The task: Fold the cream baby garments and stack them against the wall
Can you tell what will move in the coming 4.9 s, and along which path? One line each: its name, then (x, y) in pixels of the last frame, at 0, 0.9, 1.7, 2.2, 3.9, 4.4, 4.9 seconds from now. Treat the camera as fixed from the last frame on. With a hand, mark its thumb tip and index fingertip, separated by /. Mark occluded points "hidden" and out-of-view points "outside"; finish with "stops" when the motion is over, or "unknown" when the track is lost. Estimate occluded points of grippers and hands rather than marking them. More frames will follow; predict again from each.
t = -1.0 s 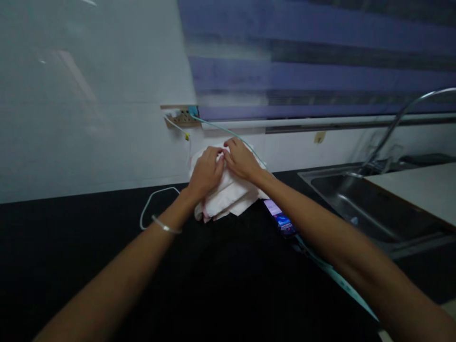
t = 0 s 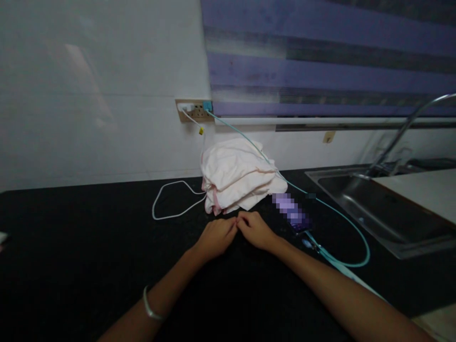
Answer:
cream baby garment with pink trim: (2, 240) (2, 240) (2, 240) (2, 240) (176, 301) (196, 291) (203, 293)
left hand: (237, 224)/(238, 229) (233, 222)/(225, 232) unknown
right hand: (239, 221)/(242, 229) (240, 220)/(251, 229) (237, 213)/(250, 231) (235, 218)/(252, 230) (231, 227)/(239, 233) (237, 228)/(236, 231) (249, 207)/(248, 213)

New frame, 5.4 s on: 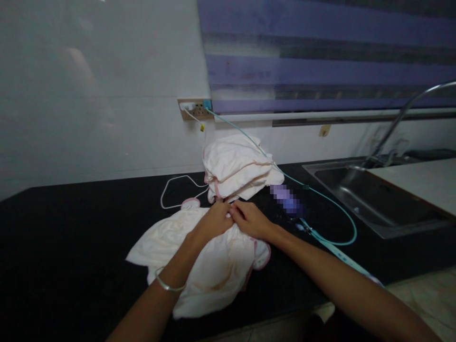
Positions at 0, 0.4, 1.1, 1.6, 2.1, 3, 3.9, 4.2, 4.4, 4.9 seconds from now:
cream baby garment with pink trim: (207, 255) (208, 254) (209, 254) (209, 255) (209, 254) (207, 256) (208, 264) (210, 262) stops
left hand: (232, 216)/(237, 216) (233, 213)/(237, 217) (235, 208)/(227, 208) (234, 204)/(232, 206) (240, 203)/(237, 212) (239, 201)/(225, 219) (238, 203)/(234, 222) (241, 205)/(239, 219) (239, 203)/(239, 218) (226, 199)/(226, 209)
right hand: (232, 212)/(235, 218) (233, 210)/(238, 220) (231, 207)/(232, 210) (231, 210)/(232, 220) (233, 211)/(233, 216) (231, 210)/(229, 217) (230, 212)/(234, 222) (231, 212)/(234, 220) (233, 210)/(234, 217) (236, 202)/(235, 203)

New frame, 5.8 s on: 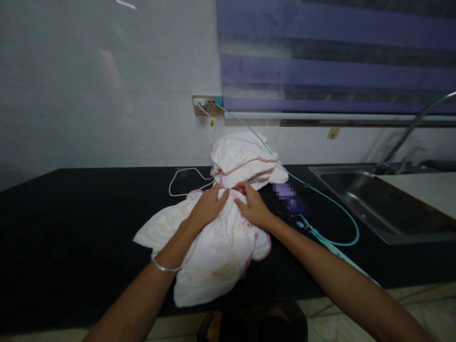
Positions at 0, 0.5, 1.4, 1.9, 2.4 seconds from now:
cream baby garment with pink trim: (211, 244) (215, 242) (226, 233) (215, 216) (218, 222)
left hand: (229, 191)/(228, 193) (224, 184)/(224, 185) (240, 201)/(238, 203) (161, 164)/(182, 173) (194, 171)/(174, 166)
right hand: (238, 201)/(235, 190) (246, 191)/(242, 191) (249, 184)/(248, 180) (237, 192)/(244, 178) (234, 198)/(238, 205)

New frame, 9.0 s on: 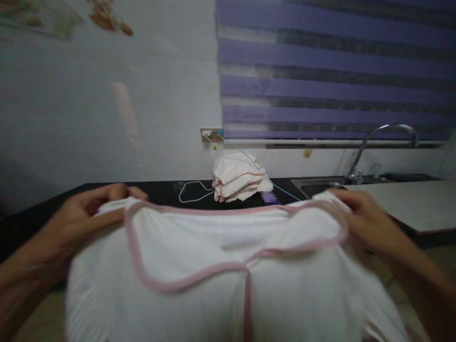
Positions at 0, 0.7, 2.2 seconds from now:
cream baby garment with pink trim: (232, 280) (224, 261) (224, 257)
left hand: (144, 201)/(123, 212) (228, 230)/(223, 216) (241, 222)/(239, 210)
right hand: (322, 215)/(320, 222) (244, 200)/(244, 198) (238, 209)/(236, 205)

